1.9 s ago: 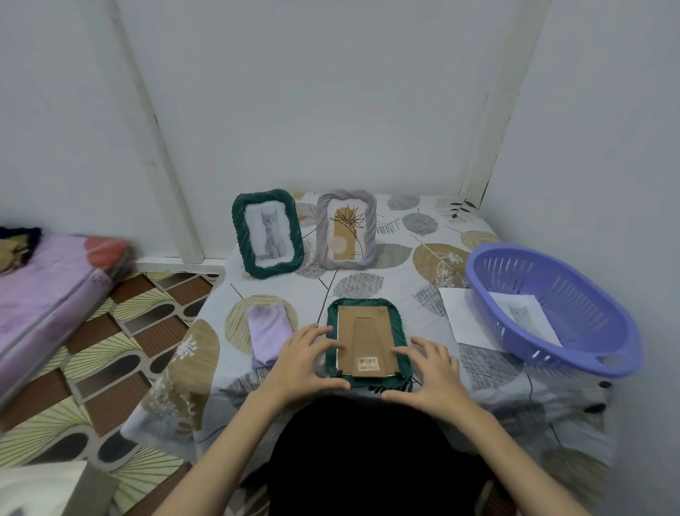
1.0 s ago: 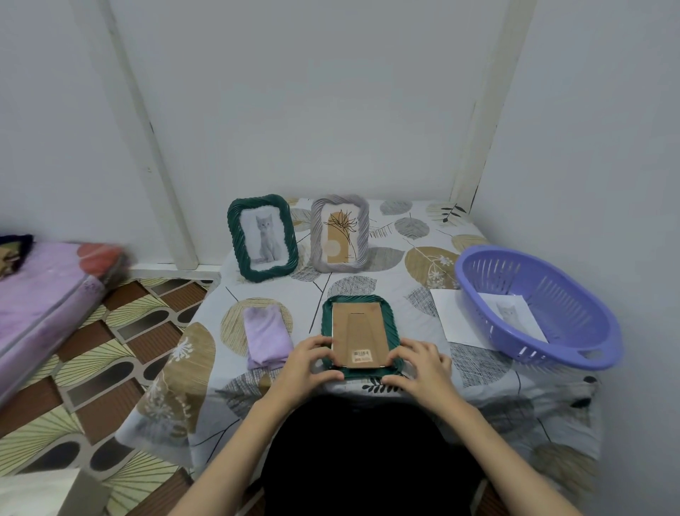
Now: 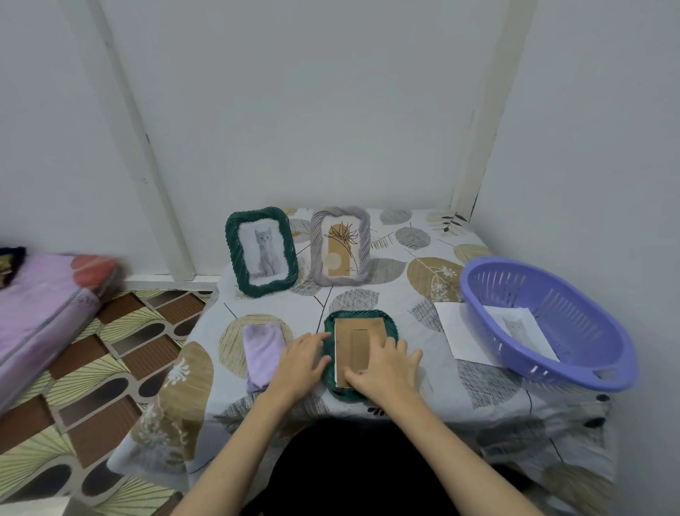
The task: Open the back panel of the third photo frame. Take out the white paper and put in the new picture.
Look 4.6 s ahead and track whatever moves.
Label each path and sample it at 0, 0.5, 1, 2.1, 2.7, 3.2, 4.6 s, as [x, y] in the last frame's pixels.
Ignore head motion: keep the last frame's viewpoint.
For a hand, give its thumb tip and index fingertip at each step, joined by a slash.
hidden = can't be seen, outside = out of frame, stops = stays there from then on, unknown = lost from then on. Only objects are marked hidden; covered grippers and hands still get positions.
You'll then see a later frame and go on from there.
brown cardboard back panel: [360, 350] [360, 346] [366, 339] [418, 348] stops
white paper sheet: hidden hidden [352, 352] [352, 352] [351, 348] [355, 347] [459, 322]
purple plastic basket: [547, 322] [547, 322] [547, 322] [547, 322] [547, 322] [547, 322] [564, 309]
left hand: [329, 355]/[329, 332] [326, 354]/[335, 332] [334, 358]/[336, 347] [319, 355]/[322, 348] [343, 356]/[324, 337] [344, 351]/[330, 323] [445, 324]/[439, 305]
right hand: [342, 363]/[372, 334] [352, 350]/[371, 328] [361, 343]/[377, 324] [413, 355]/[427, 332] [362, 375]/[371, 348] [360, 378]/[369, 358] [529, 298]/[523, 282]

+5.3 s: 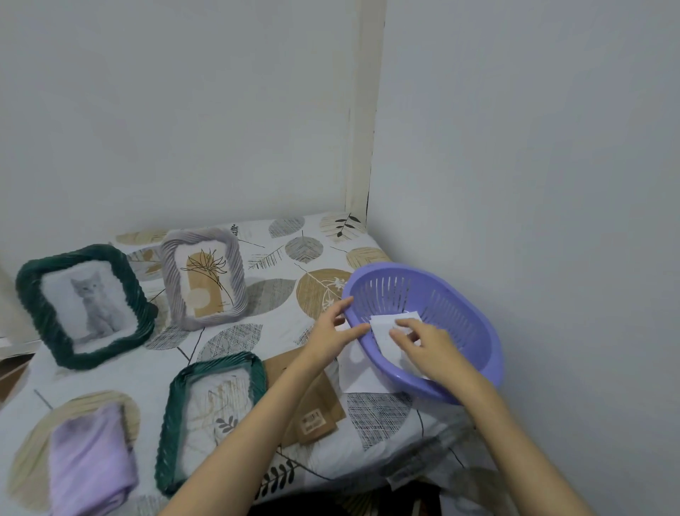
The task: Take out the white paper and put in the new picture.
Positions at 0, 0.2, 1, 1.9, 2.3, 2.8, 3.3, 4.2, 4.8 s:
brown cardboard back panel: [302, 396] [302, 396] [302, 396] [302, 396] [302, 396] [302, 396] [302, 396] [295, 378] [212, 424]
gray cat picture: [398, 339] [408, 339] [380, 312] [208, 392] [204, 420] [203, 429] [201, 431] [188, 436] [188, 436]
left hand: [369, 324]/[354, 296] [372, 328]/[356, 296] [359, 307]/[360, 284] [193, 387]/[193, 372] [199, 436]/[197, 402] [202, 444]/[195, 405] [203, 456]/[197, 399] [194, 449]/[191, 393] [197, 453]/[195, 404]
right hand: [390, 333]/[392, 320] [404, 371]/[427, 329] [405, 314]/[407, 319] [253, 399]/[235, 375] [244, 425]/[235, 401] [238, 431]/[235, 400] [240, 430]/[236, 400] [286, 382]/[312, 363] [200, 426]/[223, 390]

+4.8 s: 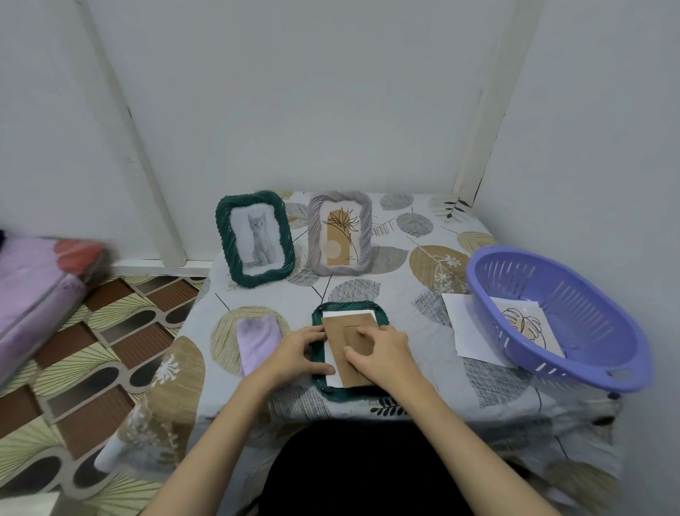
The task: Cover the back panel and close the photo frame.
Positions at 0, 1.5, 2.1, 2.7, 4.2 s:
left hand: [335, 369]/[330, 332] [333, 369]/[330, 332] [354, 370]/[342, 325] [360, 375]/[343, 328] [340, 387]/[334, 338]
right hand: [346, 346]/[358, 325] [373, 345]/[359, 322] [374, 375]/[369, 332] [384, 385]/[379, 359] [371, 381]/[368, 352]

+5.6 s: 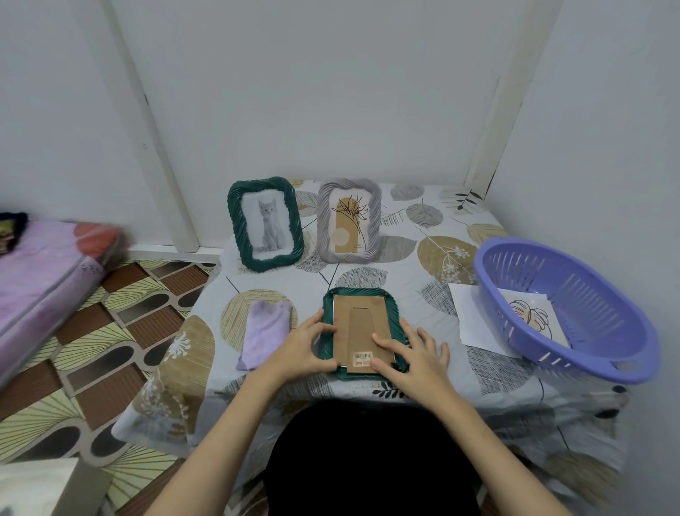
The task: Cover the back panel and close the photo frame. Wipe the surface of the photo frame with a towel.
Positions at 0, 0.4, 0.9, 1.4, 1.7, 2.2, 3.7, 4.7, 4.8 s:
green photo frame: [362, 333] [363, 334] [364, 333] [364, 333] [362, 334] [363, 334] [398, 317] [361, 340] [361, 340]
gray cat picture: hidden hidden hidden hidden hidden hidden [396, 315] [361, 336] [361, 336]
left hand: [335, 362]/[337, 327] [356, 340]/[341, 304] [358, 345]/[347, 314] [358, 346]/[346, 316] [343, 310]/[330, 290] [344, 309]/[338, 294] [378, 316]/[357, 293] [281, 317]/[268, 299] [278, 327]/[275, 310]
right hand: [374, 363]/[371, 338] [374, 363]/[371, 338] [375, 308]/[381, 288] [374, 308]/[384, 285] [376, 307]/[388, 289] [376, 307]/[386, 291] [422, 300]/[415, 271] [394, 341]/[397, 316] [393, 342]/[396, 317]

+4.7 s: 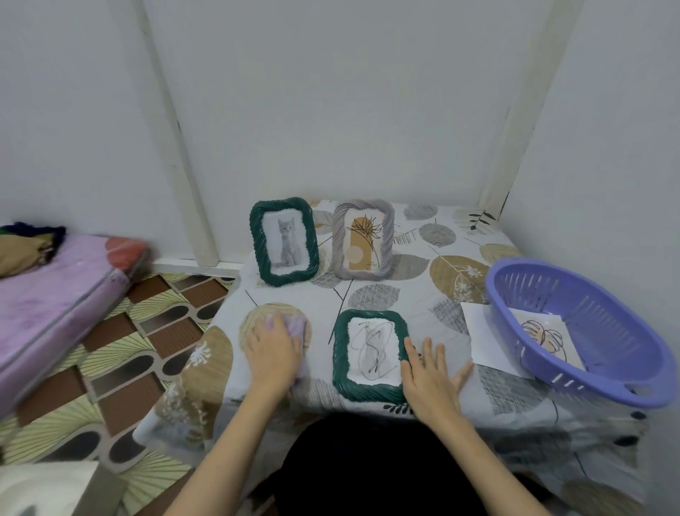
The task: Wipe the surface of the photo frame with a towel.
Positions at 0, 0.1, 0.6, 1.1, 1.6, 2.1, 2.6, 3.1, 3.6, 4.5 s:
folded lilac towel: [283, 347] [282, 349] [354, 331] [383, 343] [375, 350] [373, 357] [382, 346] [376, 350] [364, 334] [370, 349]
left hand: [295, 330]/[283, 313] [293, 340]/[290, 324] [339, 322]/[349, 299] [336, 325]/[340, 313] [356, 380]/[351, 316] [356, 379]/[347, 314] [356, 386]/[347, 314] [352, 394]/[345, 319] [352, 392]/[341, 319] [355, 388]/[341, 327]
right hand: [404, 358]/[408, 333] [403, 359]/[407, 334] [381, 320]/[377, 319] [388, 355]/[391, 349] [375, 361]/[366, 333] [371, 366]/[368, 354] [380, 353]/[378, 342] [374, 353]/[366, 340] [362, 330]/[354, 319] [362, 344]/[362, 341]

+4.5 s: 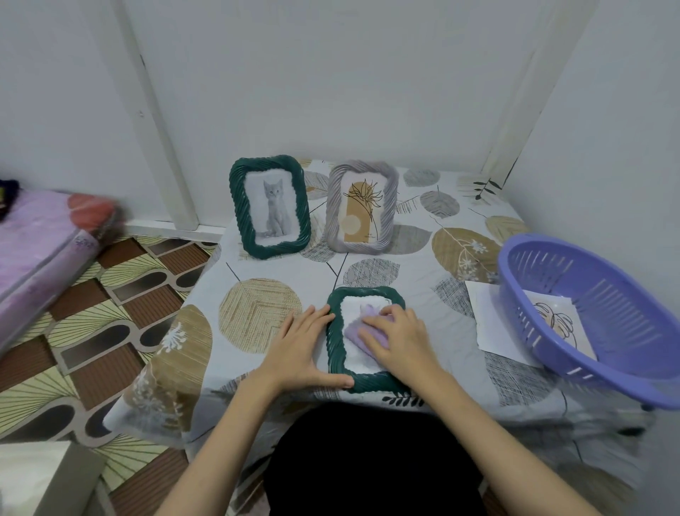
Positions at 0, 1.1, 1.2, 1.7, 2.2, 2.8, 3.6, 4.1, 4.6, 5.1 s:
folded lilac towel: [369, 333] [393, 333] [391, 335] [392, 319] [388, 315] [355, 325] [392, 336] [360, 338] [389, 324] [426, 329]
left hand: [354, 384]/[337, 309] [356, 386]/[340, 313] [357, 387]/[341, 314] [355, 385]/[341, 313] [355, 384]/[342, 313] [355, 383]/[338, 309] [355, 384]/[338, 311] [355, 386]/[333, 305] [353, 385]/[347, 313] [374, 317]/[372, 302]
right hand: [361, 331]/[359, 324] [376, 336]/[381, 334] [373, 343]/[377, 330] [386, 331]/[386, 310] [386, 319]/[384, 302] [350, 318]/[344, 303] [389, 332]/[384, 320] [351, 344]/[346, 338] [388, 317]/[385, 311] [425, 320]/[432, 281]

